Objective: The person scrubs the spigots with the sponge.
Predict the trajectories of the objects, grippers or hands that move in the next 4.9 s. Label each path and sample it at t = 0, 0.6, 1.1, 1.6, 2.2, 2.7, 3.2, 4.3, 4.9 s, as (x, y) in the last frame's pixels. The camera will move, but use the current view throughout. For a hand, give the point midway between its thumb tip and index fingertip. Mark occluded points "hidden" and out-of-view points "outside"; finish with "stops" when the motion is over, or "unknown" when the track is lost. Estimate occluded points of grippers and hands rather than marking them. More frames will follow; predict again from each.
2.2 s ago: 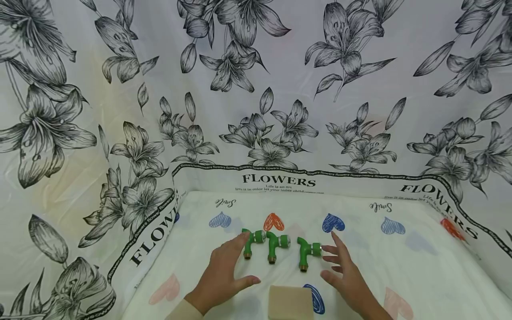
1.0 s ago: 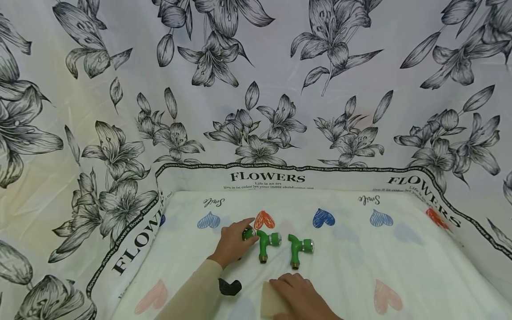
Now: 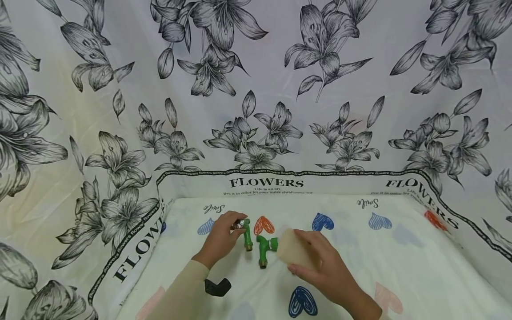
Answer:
green spigot: (246, 231) (273, 234) (271, 239) (279, 250) (274, 238) stops
beige sponge: (294, 250) (280, 256) (286, 248) (296, 237) (281, 261) (278, 262) (283, 252) (278, 263) (282, 259)
left hand: (242, 226) (262, 236) (265, 239) (267, 244) (263, 240) stops
right hand: (285, 250) (270, 256) (278, 250) (290, 237) (270, 262) (269, 263) (276, 253) (270, 266) (273, 261)

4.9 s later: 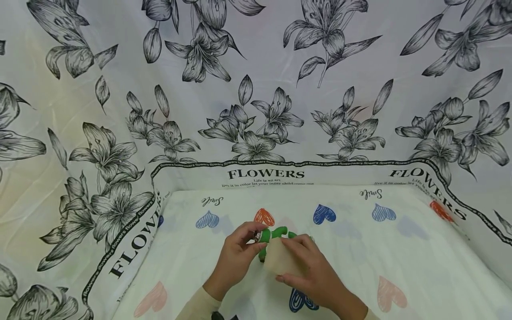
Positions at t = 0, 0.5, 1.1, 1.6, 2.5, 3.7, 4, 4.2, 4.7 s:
green spigot: (272, 235) (276, 249) (269, 239) (265, 235) (269, 244) (268, 236) (268, 239) (271, 242) (274, 246)
beige sponge: (282, 258) (292, 241) (288, 249) (286, 258) (294, 246) (285, 261) (290, 255) (294, 248) (298, 240)
right hand: (272, 259) (286, 242) (278, 251) (275, 258) (284, 245) (274, 262) (278, 256) (283, 249) (289, 241)

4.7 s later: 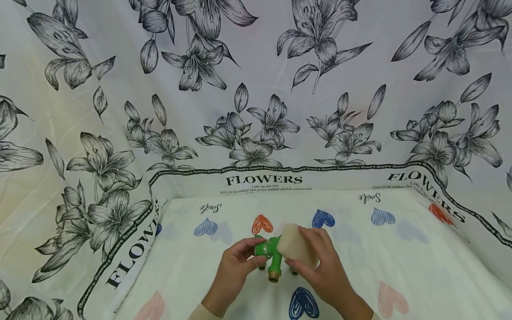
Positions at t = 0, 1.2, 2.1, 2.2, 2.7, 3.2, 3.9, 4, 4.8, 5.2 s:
green spigot: (271, 252) (269, 244) (273, 257) (273, 257) (266, 257) (270, 238) (270, 251) (270, 251) (265, 239) (263, 243)
beige sponge: (295, 245) (284, 266) (295, 247) (294, 247) (284, 258) (275, 266) (292, 247) (292, 248) (275, 264) (279, 261)
left hand: (261, 250) (260, 254) (270, 268) (270, 268) (266, 263) (258, 260) (268, 261) (268, 262) (258, 254) (262, 254)
right hand: (286, 246) (274, 268) (286, 245) (286, 244) (274, 256) (265, 268) (282, 244) (281, 245) (263, 264) (268, 260)

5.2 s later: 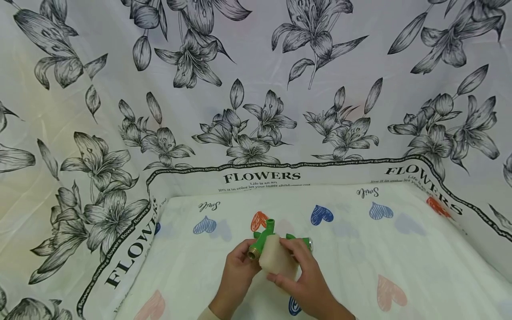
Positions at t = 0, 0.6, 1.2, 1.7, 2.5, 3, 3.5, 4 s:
beige sponge: (277, 258) (289, 253) (278, 261) (276, 262) (287, 258) (275, 261) (275, 263) (284, 255)
right hand: (266, 257) (278, 243) (268, 257) (266, 259) (276, 246) (266, 258) (266, 258) (275, 247)

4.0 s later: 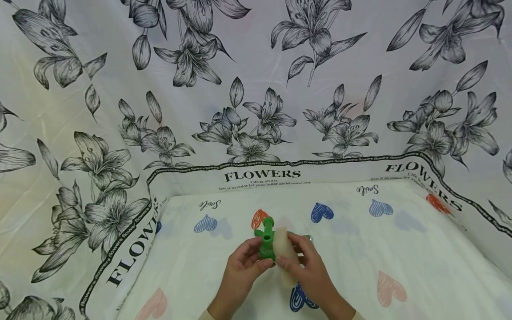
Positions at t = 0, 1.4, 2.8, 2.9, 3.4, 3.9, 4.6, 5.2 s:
green spigot: (268, 240) (268, 240) (258, 248) stops

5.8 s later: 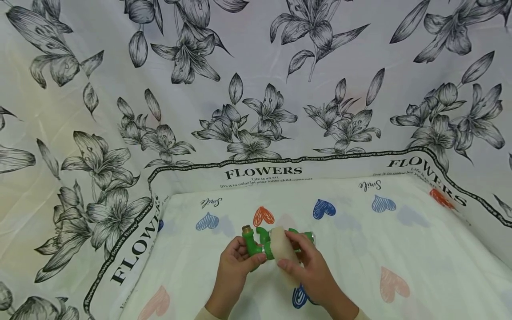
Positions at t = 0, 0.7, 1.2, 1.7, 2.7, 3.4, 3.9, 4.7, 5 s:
green spigot: (254, 245) (246, 245) (194, 236) (156, 263) (154, 274) stops
green spigot: (264, 236) (264, 236) (264, 236) (264, 236) (264, 236) (272, 236) (275, 235) (276, 228) (276, 235)
beige sponge: (283, 252) (277, 253) (286, 250) (292, 248) (312, 253) (322, 256) (320, 256) (289, 252) (292, 253)
left hand: (256, 250) (248, 250) (187, 238) (143, 263) (209, 217) (273, 224) (276, 233) (266, 222) (269, 228)
right hand: (275, 245) (269, 249) (278, 245) (285, 243) (304, 245) (314, 249) (310, 250) (281, 245) (283, 245)

